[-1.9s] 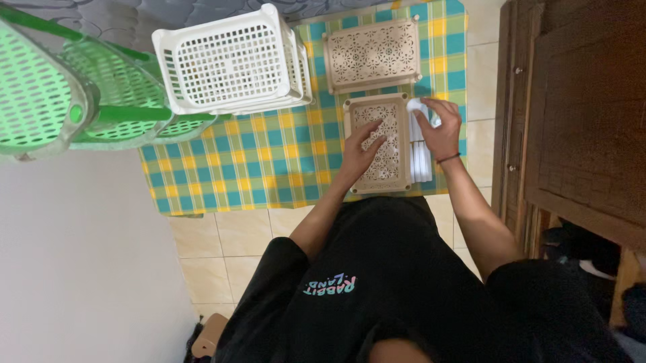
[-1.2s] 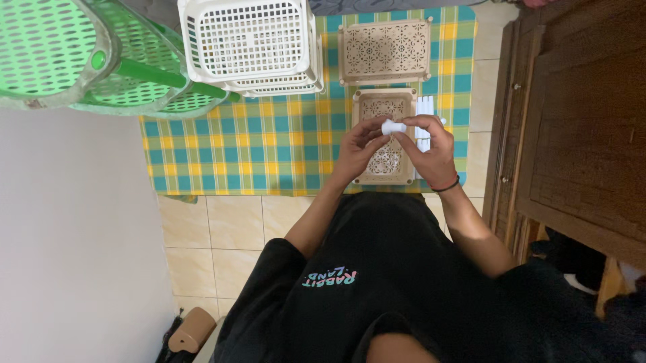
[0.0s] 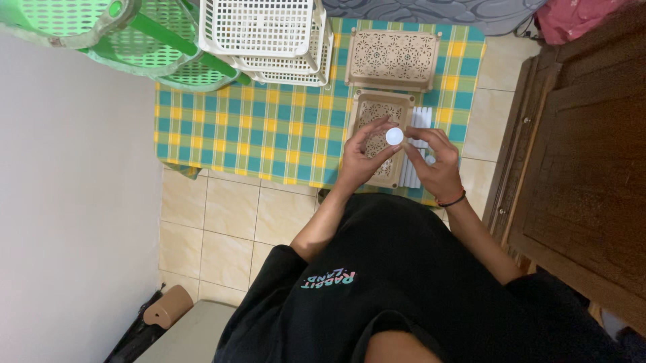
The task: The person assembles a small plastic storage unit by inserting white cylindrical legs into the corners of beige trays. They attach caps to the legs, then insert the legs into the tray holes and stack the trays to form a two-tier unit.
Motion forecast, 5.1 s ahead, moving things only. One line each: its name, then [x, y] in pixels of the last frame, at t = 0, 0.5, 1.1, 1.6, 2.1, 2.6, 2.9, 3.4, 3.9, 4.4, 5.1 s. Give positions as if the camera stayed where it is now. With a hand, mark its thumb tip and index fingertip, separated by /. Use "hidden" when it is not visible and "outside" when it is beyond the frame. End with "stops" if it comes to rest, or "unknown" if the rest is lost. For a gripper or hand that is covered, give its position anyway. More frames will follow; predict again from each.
white plastic foot: [395, 136] [397, 136] [380, 128] [350, 83] [346, 73] stops
left hand: [399, 148]/[388, 116] [401, 147]/[393, 122] [375, 133]/[366, 105] [339, 91]/[335, 72] [337, 95]/[336, 67] [338, 95]/[334, 70] [341, 95]/[334, 73] [342, 92]/[335, 68] [348, 86]/[338, 63] [430, 116]/[438, 98] [431, 135]/[437, 116]
right hand: [405, 145]/[409, 131] [398, 145]/[409, 127] [378, 134]/[383, 115] [342, 82]/[341, 65] [344, 69]/[337, 58] [340, 69]/[333, 60] [339, 71]/[334, 62] [339, 72]/[336, 60] [388, 70]/[393, 54] [450, 124]/[458, 110] [455, 122]/[456, 113]

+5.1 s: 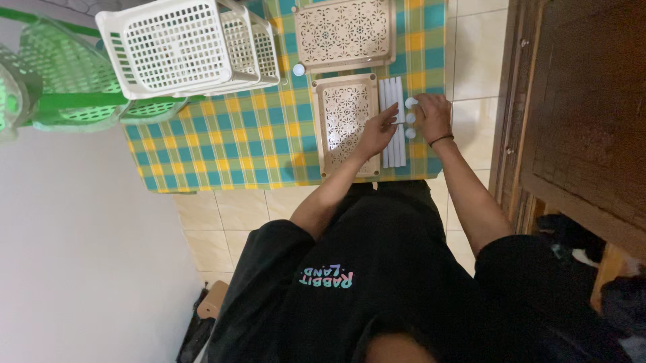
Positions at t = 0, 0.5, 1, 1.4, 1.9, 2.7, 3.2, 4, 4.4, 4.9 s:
white plastic foot: [411, 103] [361, 113] [306, 126] [291, 132] [276, 130] [288, 110] [294, 56] [289, 7] stops
left hand: [394, 126]/[396, 103] [354, 115]/[358, 101] [305, 142]/[300, 119] [287, 156]/[275, 131] [259, 158]/[259, 141] [273, 124]/[272, 108] [279, 60]/[281, 58] [276, 4]/outside stops
right hand: [416, 107]/[415, 98] [363, 130]/[362, 124] [316, 142]/[308, 131] [291, 151]/[290, 137] [273, 152]/[274, 145] [268, 132]/[269, 117] [280, 69]/[277, 50] outside outside outside

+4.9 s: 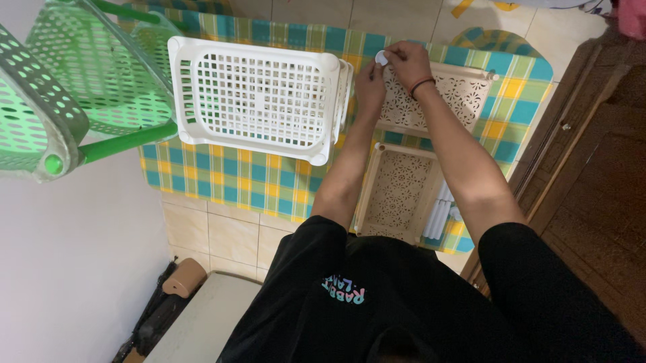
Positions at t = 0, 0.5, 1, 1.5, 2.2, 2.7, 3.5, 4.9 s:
white plastic foot: [468, 185] [468, 185] [468, 185] [468, 185] [468, 185] [479, 189] [483, 222] [452, 240]
left hand: [380, 62]/[380, 57] [394, 88]/[384, 67] [437, 212]/[442, 190] [473, 240]/[483, 222] [497, 224]/[493, 208] [498, 231]/[497, 220] [499, 280]/[501, 266] [451, 281]/[458, 265]
right hand: [386, 54]/[386, 52] [421, 68]/[429, 49] [503, 206]/[510, 198] [499, 238]/[505, 229] [495, 224]/[496, 212] [508, 241]/[509, 227] [521, 318]/[547, 310] [464, 314]/[479, 306]

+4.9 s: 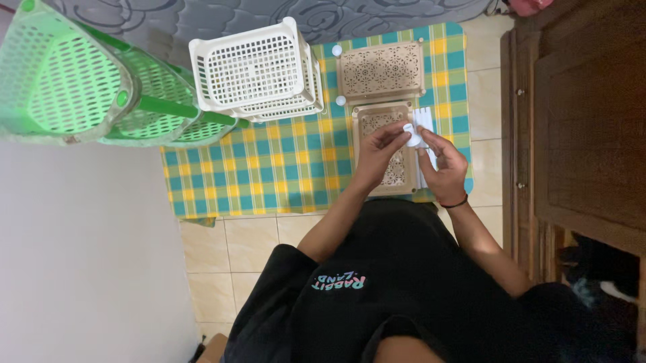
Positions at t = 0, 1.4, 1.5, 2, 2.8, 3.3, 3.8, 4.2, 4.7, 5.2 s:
white plastic foot: [412, 134] [434, 26] stops
white plastic foot: [447, 154] [447, 154] [447, 154] [447, 154] [447, 154] [447, 154] [459, 140] [444, 136] [389, 153] [395, 154]
left hand: [406, 138]/[407, 123] [434, 18]/[431, 18] [432, 19]/[429, 21] [431, 22]/[430, 21] [439, 59]/[442, 45] [455, 126]/[458, 115] [447, 149]/[449, 135] [437, 147]/[439, 131] [383, 174]/[379, 147] [397, 174]/[391, 155]
right hand: [419, 149]/[424, 131] [440, 21]/[445, 14] [438, 21]/[444, 14] [439, 24]/[444, 11] [458, 82]/[459, 71] [460, 148]/[463, 135] [469, 141]/[475, 133] [459, 146]/[469, 134] [394, 174]/[397, 160] [409, 171]/[409, 157]

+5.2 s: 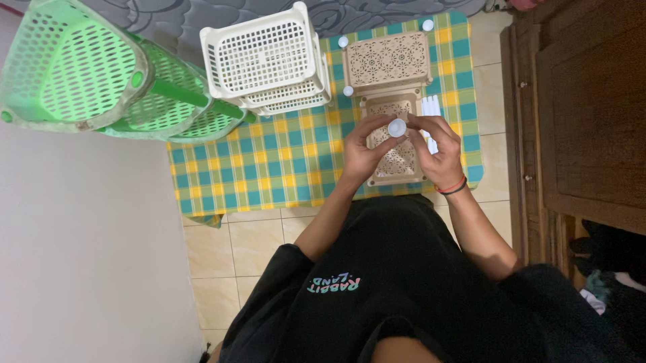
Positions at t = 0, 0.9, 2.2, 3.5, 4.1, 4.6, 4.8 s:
white plastic foot: [428, 25] [428, 25] [428, 25] [428, 25] [428, 25] [436, 21] [443, 13]
white plastic foot: [397, 127] [434, 104] [447, 72] [442, 69] [438, 70] [435, 70] [442, 64]
beige perforated tray: [387, 61] [387, 61] [387, 61] [387, 61] [390, 60] [388, 56] [393, 50]
left hand: [400, 140]/[393, 120] [436, 109]/[422, 84] [446, 71]/[447, 66] [442, 59]/[438, 55] [368, 44]/[342, 51] [367, 41]/[352, 43] [370, 36]/[355, 34]
right hand: [412, 131]/[411, 117] [449, 110]/[448, 88] [457, 66]/[457, 65] [447, 67]/[448, 68] [432, 44]/[439, 39] [423, 52]/[428, 36] [430, 50]/[443, 27]

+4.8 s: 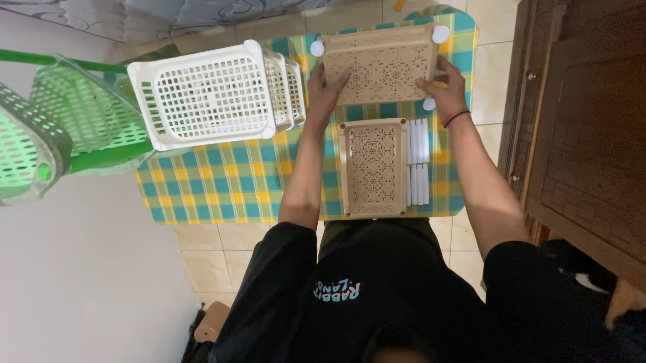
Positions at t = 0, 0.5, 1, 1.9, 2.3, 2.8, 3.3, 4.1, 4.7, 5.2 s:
white plastic foot: hidden hidden hidden hidden hidden hidden hidden [527, 171] [539, 179] [503, 179]
white plastic foot: [317, 48] [314, 71] [301, 103] [324, 134] [327, 138] hidden hidden hidden hidden hidden
white plastic foot: [440, 34] [474, 56] [463, 101] [401, 152] [397, 158] [369, 165] [362, 166] [351, 167] hidden hidden
white plastic foot: [429, 104] hidden hidden hidden hidden [479, 191] [446, 205] [427, 212] [349, 202] [345, 175]
beige perforated tray: [378, 68] [392, 67] [382, 90] [392, 124] [394, 130] [419, 145] [404, 153] [429, 151] [436, 149] [420, 144]
left hand: [347, 73]/[331, 60] [350, 112]/[323, 83] [343, 136]/[303, 107] [414, 215]/[390, 164] [411, 223]/[402, 181] [383, 219]/[374, 183] [413, 238]/[397, 191] [432, 241]/[422, 196] [354, 230]/[344, 183] [387, 213]/[373, 170]
right hand: [419, 84]/[437, 56] [441, 93]/[462, 68] [438, 128]/[474, 93] [431, 175]/[447, 153] [430, 185]/[450, 162] [470, 203]/[494, 173] [444, 229]/[458, 198] [426, 244]/[445, 210] [514, 208]/[558, 171] [485, 209]/[515, 177]

